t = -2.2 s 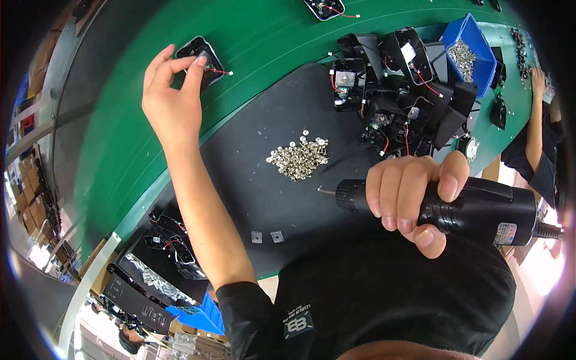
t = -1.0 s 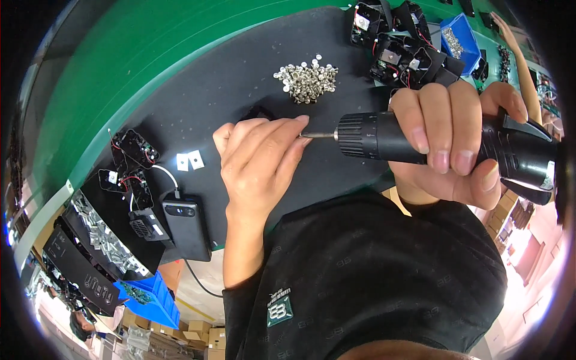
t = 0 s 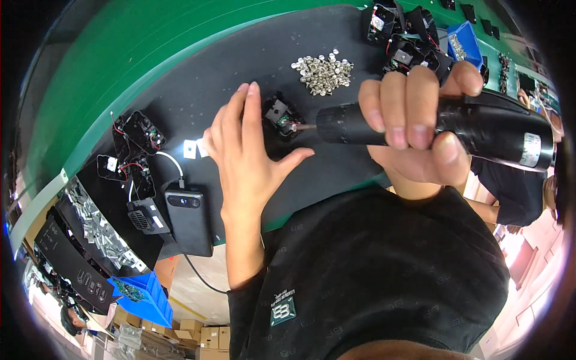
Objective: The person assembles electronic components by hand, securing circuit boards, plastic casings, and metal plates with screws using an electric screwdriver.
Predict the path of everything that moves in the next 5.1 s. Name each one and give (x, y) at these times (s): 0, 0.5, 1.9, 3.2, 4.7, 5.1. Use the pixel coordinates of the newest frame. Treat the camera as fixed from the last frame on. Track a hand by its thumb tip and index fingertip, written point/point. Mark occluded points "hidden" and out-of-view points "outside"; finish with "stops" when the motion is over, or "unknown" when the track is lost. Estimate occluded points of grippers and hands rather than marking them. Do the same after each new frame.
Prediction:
black electric screwdriver: (441, 126) (414, 108) (456, 63) (470, 116) (454, 126) (454, 123)
black plastic casing with red wire: (283, 117) (283, 122) (97, 149) (98, 142) stops
black plastic casing with red wire: hidden hidden hidden outside (268, 102) (271, 108)
square metal plate with hole: (276, 111) (280, 113) (97, 147) hidden (97, 141) (97, 141)
square metal plate with hole: (254, 157) (254, 157) (254, 157) outside (270, 96) (272, 102)
left hand: (305, 147)/(262, 91) (291, 140)/(273, 90) (101, 166)/(77, 151) outside (265, 106)/(251, 83) (266, 106)/(254, 78)
right hand: (447, 166)/(478, 85) (374, 133)/(401, 74) (446, 57)/(458, 21) (446, 143)/(468, 98) (462, 153)/(471, 98) (467, 152)/(475, 93)

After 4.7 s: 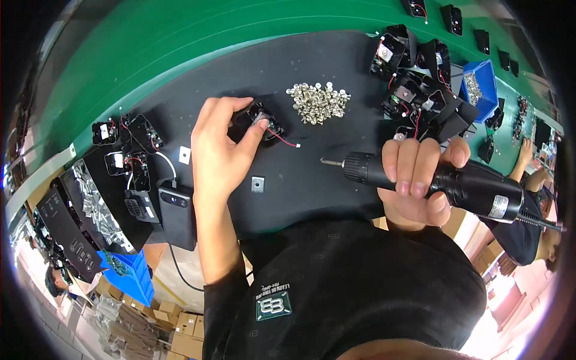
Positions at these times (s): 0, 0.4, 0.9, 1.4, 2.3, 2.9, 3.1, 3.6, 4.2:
black electric screwdriver: (436, 183) (436, 181) (432, 177) (429, 199) (416, 222) (389, 181) (375, 171) (347, 163) (313, 181)
black plastic casing with red wire: (259, 124) (260, 130) (266, 130) (264, 131) (264, 131) (269, 129) (271, 131) (268, 134) (264, 136)
left hand: (257, 126)/(246, 101) (258, 126)/(249, 98) (260, 128)/(258, 103) (308, 186)/(287, 155) (304, 191)/(299, 173) (276, 155)/(254, 100) (278, 155)/(262, 102) (278, 158)/(263, 104) (277, 153)/(265, 103)
right hand: (438, 214)/(464, 156) (442, 215)/(468, 152) (448, 210)/(471, 135) (458, 241)/(489, 181) (449, 273)/(487, 223) (414, 220)/(451, 162) (388, 207)/(430, 142) (353, 191)/(373, 114) (298, 193)/(312, 160)

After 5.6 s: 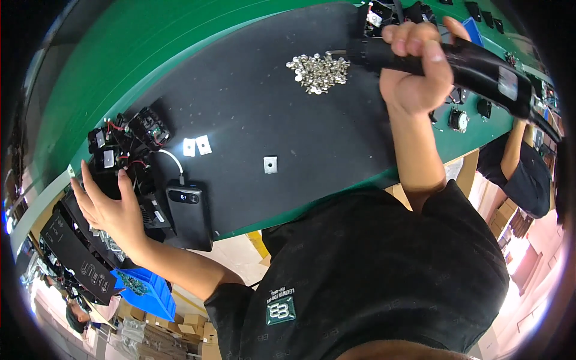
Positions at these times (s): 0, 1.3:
black electric screwdriver: (445, 65) (456, 96)
black plastic casing with red wire: (149, 128) (255, 115)
left hand: (118, 171)/(83, 160) (259, 145)/(274, 99)
right hand: (437, 55)/(454, 22) (470, 109)/(486, 59)

